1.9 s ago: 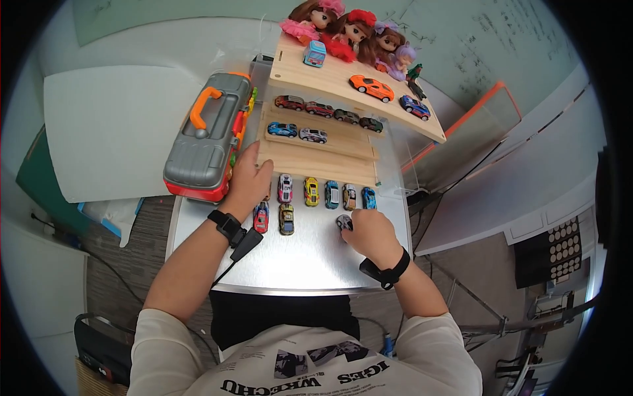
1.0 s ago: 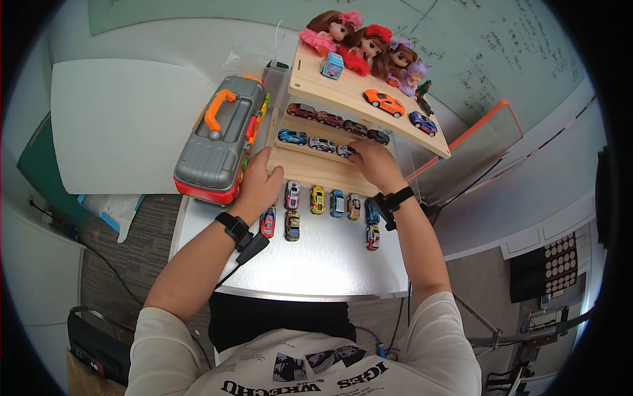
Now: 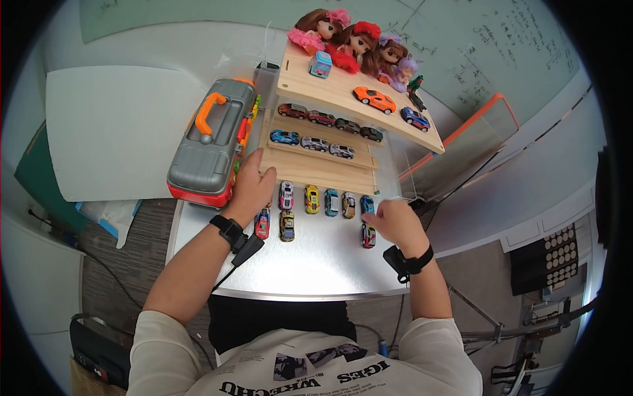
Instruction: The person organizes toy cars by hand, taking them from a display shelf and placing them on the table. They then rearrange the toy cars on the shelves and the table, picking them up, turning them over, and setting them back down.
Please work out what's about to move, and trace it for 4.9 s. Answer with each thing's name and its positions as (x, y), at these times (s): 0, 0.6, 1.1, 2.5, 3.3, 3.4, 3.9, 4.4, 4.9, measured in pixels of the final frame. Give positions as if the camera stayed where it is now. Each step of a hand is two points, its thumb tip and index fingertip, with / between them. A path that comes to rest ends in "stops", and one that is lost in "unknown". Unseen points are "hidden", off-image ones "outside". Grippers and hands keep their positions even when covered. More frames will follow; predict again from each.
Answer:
white, yellow and red toy car: (368, 235) (376, 187) (366, 156) stops
yellow and black patterned toy car: (287, 226) (287, 226) (287, 226) (287, 226) (287, 210) (289, 205) (290, 200) (302, 162) (276, 165)
left hand: (265, 167)/(263, 151) (266, 167)/(263, 151) (267, 167)/(262, 149) (266, 167)/(263, 149) (274, 173)/(270, 155) (274, 175)/(270, 155) (270, 179)/(270, 155) (268, 179)/(267, 155) (264, 177)/(264, 154)
right hand: (367, 217)/(381, 218) (374, 196)/(382, 193) (373, 158)/(372, 157) (292, 226)/(301, 224) (299, 212)/(289, 207) (302, 210)/(292, 201) (305, 209)/(297, 194) (308, 169)/(311, 158) (287, 170)/(293, 164)

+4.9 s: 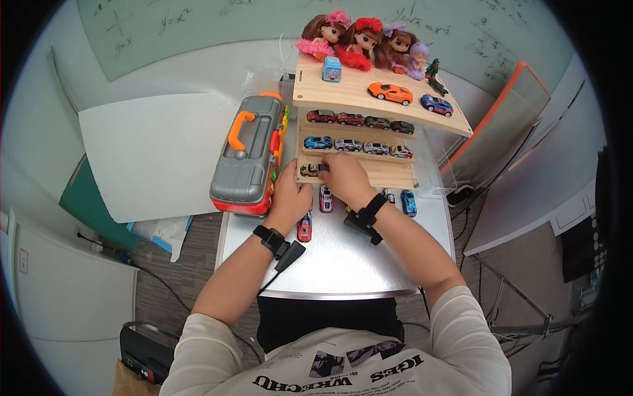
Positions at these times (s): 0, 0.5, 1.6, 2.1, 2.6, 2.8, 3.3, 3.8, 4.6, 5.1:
white and pink toy car: (325, 199) (325, 199) (344, 170) stops
red and blue toy car: (304, 227) (304, 227) (304, 227) (304, 227) (304, 227) (304, 227) (308, 222) (380, 170) (370, 172) (375, 170)
right hand: (323, 174)/(328, 167) (323, 171)/(331, 167) (350, 176)/(354, 169) (346, 175)/(350, 170) (347, 177)/(348, 170) (326, 215)/(335, 211) (310, 233)/(321, 221) (384, 176)/(384, 164) (378, 172)/(373, 165) (384, 176)/(383, 167)

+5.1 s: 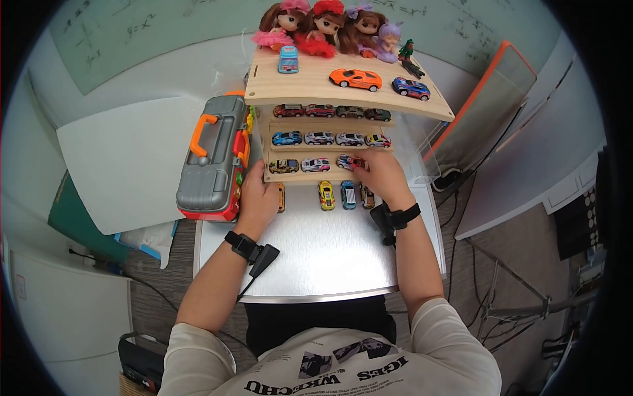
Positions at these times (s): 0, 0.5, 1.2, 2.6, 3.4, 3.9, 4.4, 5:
small golden-orange toy car: (280, 198) (280, 198) (280, 198) (281, 199) (307, 196) (374, 165) stops
left hand: (271, 183)/(270, 160) (272, 183)/(271, 161) (272, 183)/(270, 161) (270, 172)/(269, 160) stops
right hand: (360, 168)/(358, 159) (362, 166)/(355, 156) (354, 171)/(356, 160) (285, 207)/(290, 196) (320, 202)/(319, 191) (384, 163)/(381, 163) (360, 165)/(356, 157) (369, 169)/(364, 161)

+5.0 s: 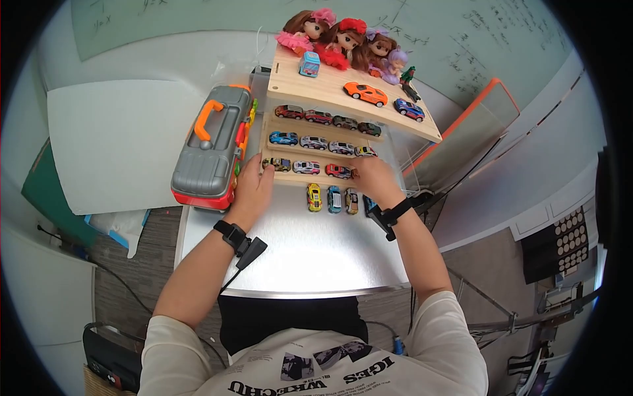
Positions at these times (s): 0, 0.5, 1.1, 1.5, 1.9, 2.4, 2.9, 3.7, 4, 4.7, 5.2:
yellow toy car: (314, 197) (314, 197) (314, 197) (314, 197) (314, 197) (314, 197) (314, 197) (274, 190) (270, 193) stops
light blue and silver toy car: (334, 199) (334, 199) (334, 199) (334, 199) (334, 199) (334, 199) (334, 199) (334, 199) (334, 199) (337, 198) (290, 192)
left hand: (268, 166)/(263, 157) (267, 166)/(262, 156) (269, 167)/(262, 156) (265, 172)/(262, 155) (265, 173)/(264, 156) (269, 180)/(259, 159) (299, 200)/(286, 198) (285, 199)/(266, 198) (276, 199)/(259, 199) (348, 209)/(330, 207) (301, 203)/(288, 206)
right hand: (357, 177)/(353, 170) (359, 174)/(355, 171) (318, 172)/(316, 164) (294, 169)/(295, 165) (293, 166)/(294, 163) (365, 177)/(363, 179) (377, 186)/(376, 187) stops

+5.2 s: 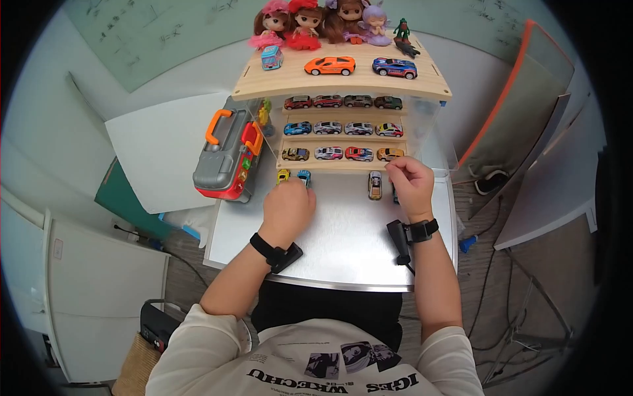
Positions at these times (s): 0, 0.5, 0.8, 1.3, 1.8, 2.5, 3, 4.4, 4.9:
silver and tan toy car: (375, 185) (375, 185) (375, 185) (375, 185) (375, 185) (375, 185) (375, 185) (319, 184) (318, 181)
left hand: (310, 191)/(298, 194) (308, 189)/(294, 194) (305, 188)/(295, 195) (298, 188)/(284, 192) (283, 193)/(272, 194) (295, 194)/(281, 194) (304, 192)/(289, 195) (321, 206)/(320, 201) (321, 201)/(320, 197)

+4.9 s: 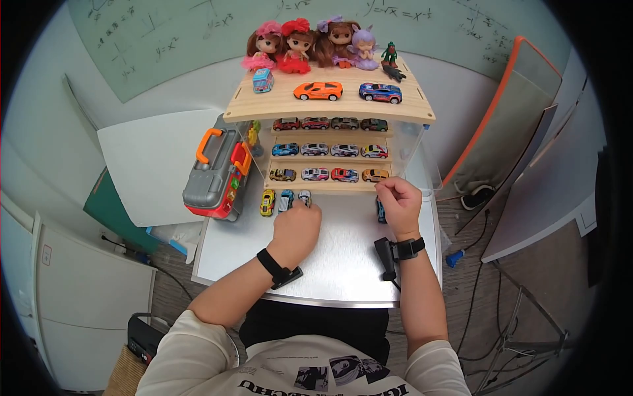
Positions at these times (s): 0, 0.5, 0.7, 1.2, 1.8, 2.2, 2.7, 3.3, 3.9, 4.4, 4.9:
small golden-orange toy car: (376, 175) (376, 175) (376, 175) (376, 175) (376, 175) (376, 175) (376, 175) (376, 175) (373, 176) (360, 187) (341, 206)
bright blue and black toy car: (381, 209) (381, 209) (381, 209) (381, 209) (333, 205) (325, 204) stops
left hand: (307, 220)/(307, 217) (307, 219)/(306, 215) (307, 218)/(306, 214) (372, 229)/(383, 218) (333, 228)/(337, 218) (323, 227)/(327, 215) (321, 225)/(325, 215) (340, 231)/(339, 224) (344, 249)/(337, 248) (338, 254)/(332, 252) (334, 256)/(330, 255)

